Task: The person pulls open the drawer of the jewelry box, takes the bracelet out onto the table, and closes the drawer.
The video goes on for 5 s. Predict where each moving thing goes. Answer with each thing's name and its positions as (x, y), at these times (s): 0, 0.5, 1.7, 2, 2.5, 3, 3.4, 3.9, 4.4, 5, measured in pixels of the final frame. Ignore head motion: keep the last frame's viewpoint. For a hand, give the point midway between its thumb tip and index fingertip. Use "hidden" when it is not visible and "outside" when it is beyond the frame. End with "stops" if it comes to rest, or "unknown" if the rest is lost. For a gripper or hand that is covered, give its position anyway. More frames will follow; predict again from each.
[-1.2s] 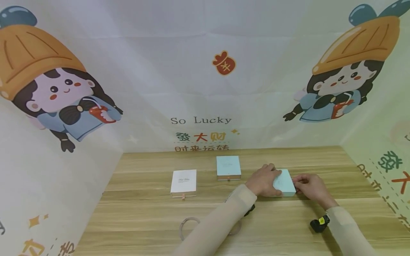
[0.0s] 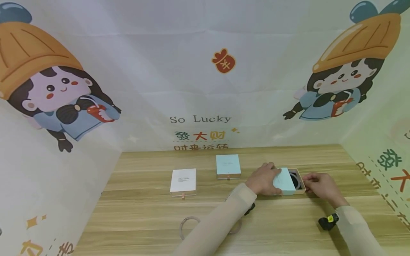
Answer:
right hand: (292, 177) (295, 177) (299, 177) (303, 177) (301, 173) (297, 170) (290, 172) (283, 176) (282, 176) (284, 174)

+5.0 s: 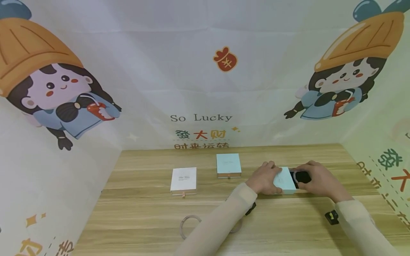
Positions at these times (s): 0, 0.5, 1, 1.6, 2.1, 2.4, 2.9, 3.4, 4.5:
pale lilac bangle bracelet: (303, 178) (302, 184) (295, 204) (290, 217) stops
right hand: (284, 173) (283, 179) (277, 197) (273, 211) (272, 214) (271, 213) (275, 205) (281, 189) (303, 166)

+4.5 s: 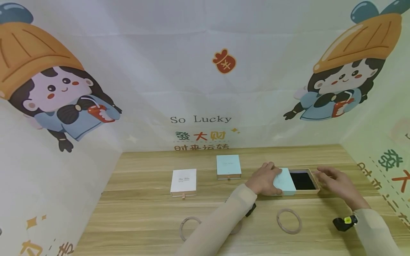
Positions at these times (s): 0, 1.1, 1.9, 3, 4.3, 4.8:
black-lined jewelry box drawer: (304, 181) (302, 181) (301, 181) (294, 181) hidden hidden
right hand: (304, 167) (301, 177) (298, 177) (287, 178) (282, 178) (281, 177)

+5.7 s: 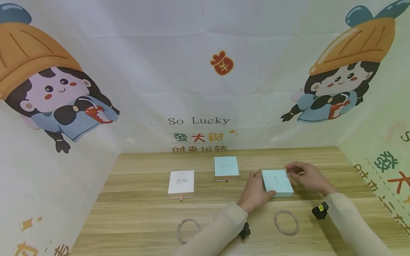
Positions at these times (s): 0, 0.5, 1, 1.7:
right hand: (275, 168) (272, 168) (274, 170) (279, 176)

